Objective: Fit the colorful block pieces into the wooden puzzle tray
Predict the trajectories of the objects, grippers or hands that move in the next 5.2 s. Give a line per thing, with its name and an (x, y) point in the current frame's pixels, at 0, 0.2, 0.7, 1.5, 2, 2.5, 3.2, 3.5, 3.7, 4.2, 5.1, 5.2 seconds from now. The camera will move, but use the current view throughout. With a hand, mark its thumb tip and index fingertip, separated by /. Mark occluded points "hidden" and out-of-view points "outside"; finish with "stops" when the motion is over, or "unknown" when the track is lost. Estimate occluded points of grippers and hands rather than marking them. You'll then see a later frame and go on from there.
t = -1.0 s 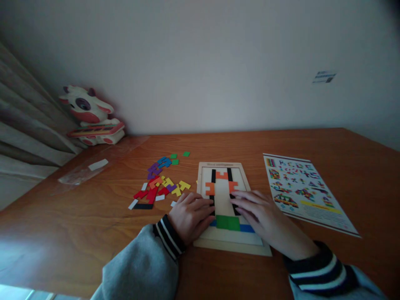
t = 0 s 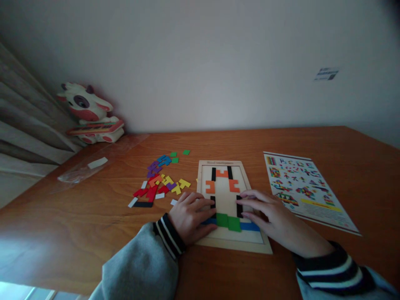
right hand: (244, 213)/(234, 203) (240, 216)/(234, 206) (238, 230)/(235, 211) (245, 215)/(236, 206) (241, 232)/(234, 206) (240, 228)/(231, 204) (239, 230)/(231, 210) (234, 226)/(230, 215) (235, 221)/(231, 212) (237, 213)/(233, 204) (237, 232)/(234, 216) (238, 233)/(234, 216)

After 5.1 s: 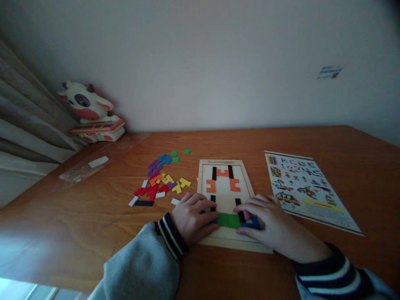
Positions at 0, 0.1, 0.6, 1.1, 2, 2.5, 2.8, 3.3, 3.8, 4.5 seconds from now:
yellow T-shaped block: (184, 182) (184, 182) (184, 182) (184, 182) (184, 182) (185, 185) (183, 187) (186, 192) (193, 205) (206, 230)
left hand: (220, 225)/(221, 215) (220, 226)/(221, 215) (220, 225)/(220, 215) (220, 225)/(220, 215) (188, 192)/(189, 186) (189, 192)/(190, 190) (190, 193)/(193, 187) (185, 193)/(194, 183) (194, 210)/(207, 203) (206, 243)/(212, 238)
right hand: (238, 231)/(235, 215) (239, 233)/(235, 215) (242, 231)/(236, 215) (241, 226)/(235, 214) (242, 215)/(240, 209) (242, 214)/(239, 209) (240, 213)/(237, 209) (234, 212)/(233, 208) (235, 215)/(232, 210) (226, 230)/(222, 226)

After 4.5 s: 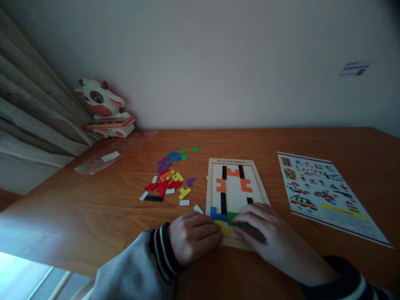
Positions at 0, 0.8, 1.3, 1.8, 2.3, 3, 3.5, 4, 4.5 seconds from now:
left hand: (218, 241)/(224, 237) (220, 242)/(220, 237) (219, 236)/(218, 231) (220, 236)/(217, 233) (222, 239)/(216, 235) (216, 240)/(217, 236) (176, 197)/(182, 195) (192, 187)/(194, 179) (187, 186)/(197, 179)
right hand: (238, 230)/(233, 225) (240, 229)/(234, 218) (235, 233)/(231, 236) (234, 241)/(228, 234) (231, 239)/(228, 235) (228, 237)/(225, 231) (229, 231)/(224, 221) (224, 220)/(220, 215) (230, 208)/(227, 204)

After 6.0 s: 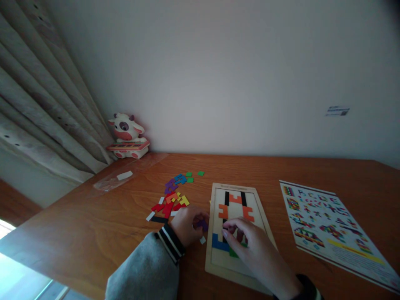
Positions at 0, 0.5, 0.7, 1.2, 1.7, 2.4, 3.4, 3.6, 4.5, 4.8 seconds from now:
yellow T-shaped block: hidden hidden (180, 220) (180, 220) (180, 220) hidden (222, 248) (221, 256) (223, 259) (223, 259)
purple L-shaped block: (202, 223) (210, 225) (215, 227) (198, 207) stops
green square block: (234, 251) (234, 251) (234, 251) (234, 251) (234, 251) (234, 251) (234, 251) (234, 251) (234, 251) (236, 243)
left hand: (198, 229)/(208, 220) (211, 233)/(212, 224) (220, 235)/(217, 228) (197, 208)/(199, 207) (182, 225)/(178, 212) (178, 212)/(186, 212) (221, 261)/(221, 245) (221, 279)/(220, 261) (226, 285)/(229, 256) (227, 284)/(228, 254)
right hand: (226, 231)/(223, 229) (217, 234)/(215, 234) (220, 231)/(220, 232) (229, 229)/(227, 230) (236, 229)/(233, 230) (245, 224)/(242, 224) (229, 252)/(224, 244) (228, 260)/(219, 251) (258, 260)/(251, 247) (257, 254)/(250, 243)

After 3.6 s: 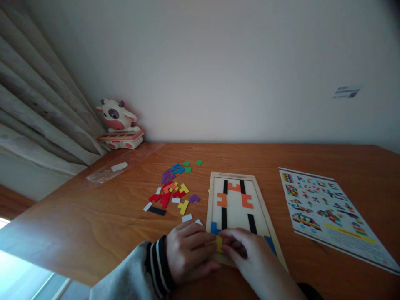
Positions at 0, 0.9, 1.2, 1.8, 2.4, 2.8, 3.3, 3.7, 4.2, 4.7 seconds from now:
yellow T-shaped block: (183, 207) (183, 207) (183, 207) (183, 207) (184, 208) (194, 214) (210, 224) (228, 234) (218, 217) (230, 237)
black bar block: (252, 224) (252, 224) (252, 224) (249, 216) stops
green square block: (233, 236) (233, 236) (234, 231) (232, 229) stops
green square block: (246, 238) (246, 238) (246, 234) (244, 230) stops
blue L-shaped block: (269, 243) (266, 242) (265, 238) (263, 232) (260, 234) (260, 234) hidden hidden hidden hidden
left hand: (219, 266)/(218, 249) (224, 271)/(227, 243) (225, 270)/(226, 241) (217, 249)/(220, 228) (185, 211)/(191, 204) (192, 213)/(202, 211) (222, 247)/(230, 246) (228, 238)/(228, 229) (223, 226)/(221, 233) (221, 235)/(228, 227)
right hand: (225, 247)/(217, 238) (256, 246)/(249, 233) (254, 240)/(248, 229) (252, 234)/(248, 227) (253, 222)/(249, 219) (248, 223)/(246, 221) (227, 240)/(222, 236) (231, 239)/(225, 232) (225, 230)/(224, 236) (237, 237)/(241, 247)

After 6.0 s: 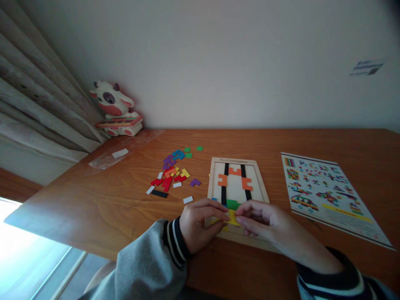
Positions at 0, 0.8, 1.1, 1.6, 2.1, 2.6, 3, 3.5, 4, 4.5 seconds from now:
yellow T-shaped block: (233, 217) (233, 227) (233, 226) (237, 228) stops
yellow T-shaped block: (185, 172) (185, 172) (185, 172) (185, 172) (187, 179) (237, 235) (256, 219) (254, 231) (257, 233) (257, 233)
left hand: (226, 221)/(231, 221) (228, 233)/(226, 226) (227, 230)/(225, 224) (189, 182)/(188, 171) (192, 182)/(192, 174) (239, 243)/(248, 221) (234, 241)/(234, 225) (232, 236)/(233, 229) (233, 236)/(232, 231) (205, 192)/(208, 188)
right hand: (238, 218)/(237, 220) (237, 228)/(232, 220) (235, 226)/(232, 222) (238, 209)/(236, 211) (243, 205)/(241, 207) (231, 220)/(222, 208) (253, 219)/(250, 218) (250, 226)/(250, 226) (258, 212)/(258, 222) (259, 206)/(258, 207)

